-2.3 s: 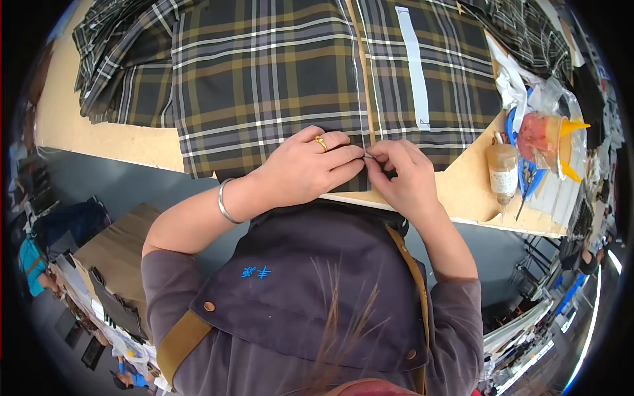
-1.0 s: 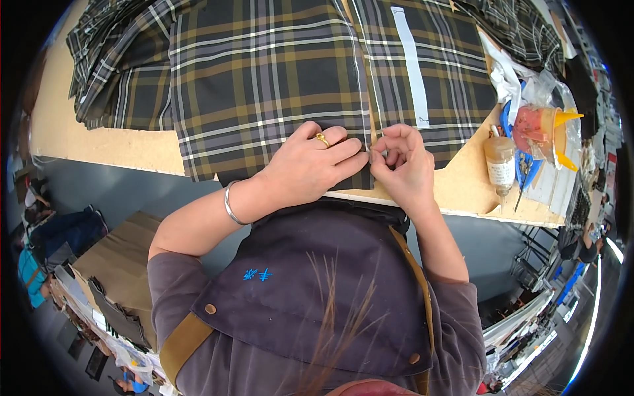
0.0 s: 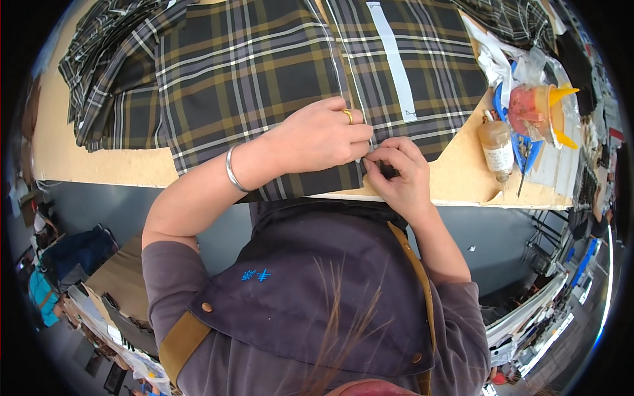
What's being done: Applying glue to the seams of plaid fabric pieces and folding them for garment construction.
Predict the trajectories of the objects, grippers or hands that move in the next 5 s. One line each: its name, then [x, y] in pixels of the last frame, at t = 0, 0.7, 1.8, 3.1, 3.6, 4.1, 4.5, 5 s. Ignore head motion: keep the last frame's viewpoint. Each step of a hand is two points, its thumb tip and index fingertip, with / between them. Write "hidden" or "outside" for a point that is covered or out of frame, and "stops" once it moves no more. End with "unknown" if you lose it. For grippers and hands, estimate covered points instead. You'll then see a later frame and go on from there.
plaid fabric piece with pale blue strip: [322, 81] [323, 82] [323, 81] [311, 89] stops
left hand: [344, 147]/[352, 145] [338, 152]/[353, 148] [328, 157]/[357, 145] [321, 167]/[349, 149] stops
right hand: [370, 161]/[373, 157] [369, 162]/[374, 157] [370, 162]/[374, 157] [370, 160]/[368, 151] [369, 160]/[364, 151] [370, 163]/[363, 154] [374, 162]/[362, 150] [384, 161]/[367, 150]

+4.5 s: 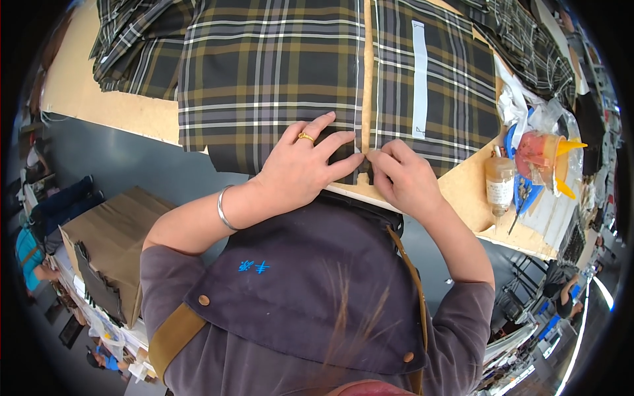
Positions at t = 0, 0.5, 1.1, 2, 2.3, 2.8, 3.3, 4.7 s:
plaid fabric piece with pale blue strip: [339, 84] [339, 86] [336, 83] [328, 66] [331, 60] [327, 65] stops
glue bottle with nozzle: [499, 183] [499, 183] [499, 183] [491, 181] [555, 202] [448, 160] [440, 166] [449, 161]
left hand: [322, 161]/[358, 155] [325, 162]/[356, 155] [316, 154]/[353, 153] [317, 141]/[313, 100] [335, 132]/[337, 114] [338, 144]/[336, 119] [339, 147]/[337, 120] [336, 155]/[335, 124]
right hand: [380, 169]/[372, 154] [389, 170]/[376, 156] [385, 174]/[365, 154] [486, 193]/[504, 181] [560, 210]/[560, 183] [444, 187]/[451, 118] [420, 198]/[455, 124] [442, 184]/[445, 128]

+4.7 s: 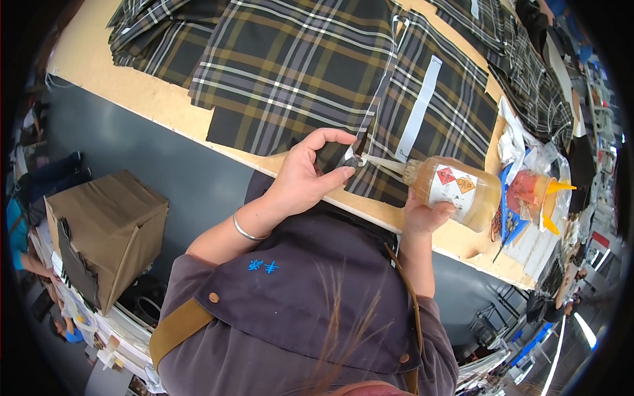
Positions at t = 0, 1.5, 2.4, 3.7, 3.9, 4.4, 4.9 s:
plaid fabric piece with pale blue strip: [359, 87] [389, 6] [391, 61] [390, 76] stops
glue bottle with nozzle: [453, 191] [558, 132] [465, 167] [471, 184] [469, 170] [472, 178] [471, 177]
left hand: [349, 172]/[353, 142] [301, 37]/outside [367, 134]/[370, 110] [368, 146]/[370, 126] [365, 147]/[367, 128] stops
right hand: [444, 211]/[450, 159] [572, 142]/[557, 101] [483, 174]/[454, 144] [460, 201]/[472, 150] [488, 186]/[468, 143] [480, 196]/[467, 154] [474, 194]/[465, 156]

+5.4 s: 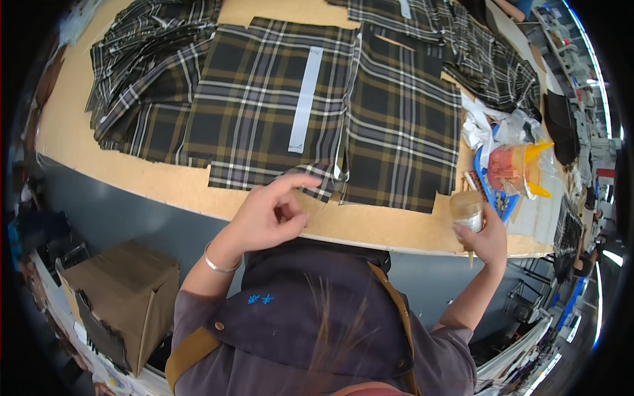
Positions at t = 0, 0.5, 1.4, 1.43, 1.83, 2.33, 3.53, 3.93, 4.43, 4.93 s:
plaid fabric piece with pale blue strip: [342, 111] [352, 117] outside outside [376, 0] stops
plaid fabric piece with pale blue strip: [149, 114] [149, 114] [149, 114] [149, 114] [149, 114] [165, 105] [271, 110] [279, 114] [352, 2] [334, 128]
left hand: [306, 215]/[317, 179] [325, 175]/[332, 153] [324, 155]/[326, 146] [325, 155]/[328, 145] [312, 136]/[315, 122] [220, 116]/[213, 113] [153, 102]/[131, 93] [218, 147]/[215, 103] [85, 74]/[100, 18] [274, 207]/[283, 169]
right hand: [459, 230]/[474, 205] [377, 159]/[377, 144] outside outside [397, 34]/[400, 37] [356, 61]/[367, 46] [435, 102]/[428, 100] [441, 126]/[462, 105] [563, 105]/[556, 86] [424, 143]/[426, 127]

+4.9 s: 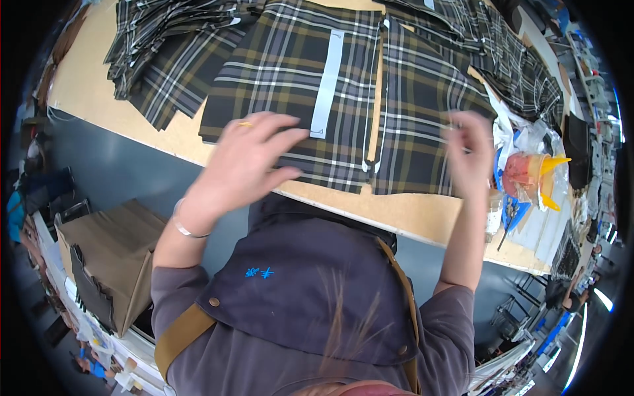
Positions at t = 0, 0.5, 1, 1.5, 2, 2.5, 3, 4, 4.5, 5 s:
left hand: [288, 171]/[304, 132] [355, 162]/[361, 155] [363, 172]/[369, 167] [357, 173]/[365, 166] [354, 170]/[365, 170] [364, 164]/[364, 159] [360, 169]/[362, 163] [340, 181]/[357, 176] [340, 178]/[361, 175] [336, 176]/[362, 170]
right hand: [446, 132]/[450, 116] [373, 174]/[377, 164] [384, 172]/[382, 162] [376, 179]/[378, 172] [375, 180]/[377, 175] [376, 182]/[377, 177] [375, 182]/[375, 178] [383, 188]/[380, 180] stops

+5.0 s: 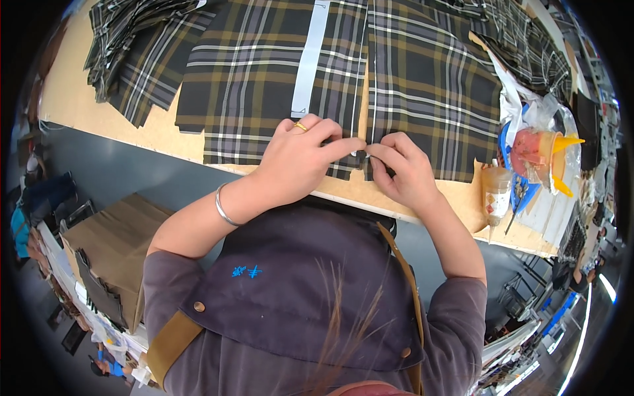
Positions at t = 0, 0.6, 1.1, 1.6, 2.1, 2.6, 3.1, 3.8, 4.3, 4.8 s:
plaid fabric piece with pale blue strip: [347, 77] [344, 92] [325, 68] [308, 41] [309, 58] stops
left hand: [325, 156]/[352, 147] [339, 185]/[352, 176] [162, 70]/[175, 42] [300, 136]/[315, 112] [309, 135]/[313, 125] [309, 129]/[312, 124] [311, 126]/[320, 119] [315, 127]/[316, 122] [316, 126]/[320, 122] [301, 141]/[317, 136]
right hand: [376, 162]/[371, 153] [383, 120]/[385, 109] outside [468, 113]/[498, 96] [325, 137]/[328, 118] [335, 135]/[337, 124] [340, 133]/[341, 129] [334, 138]/[334, 126] [341, 136]/[340, 129] [343, 143]/[338, 137]

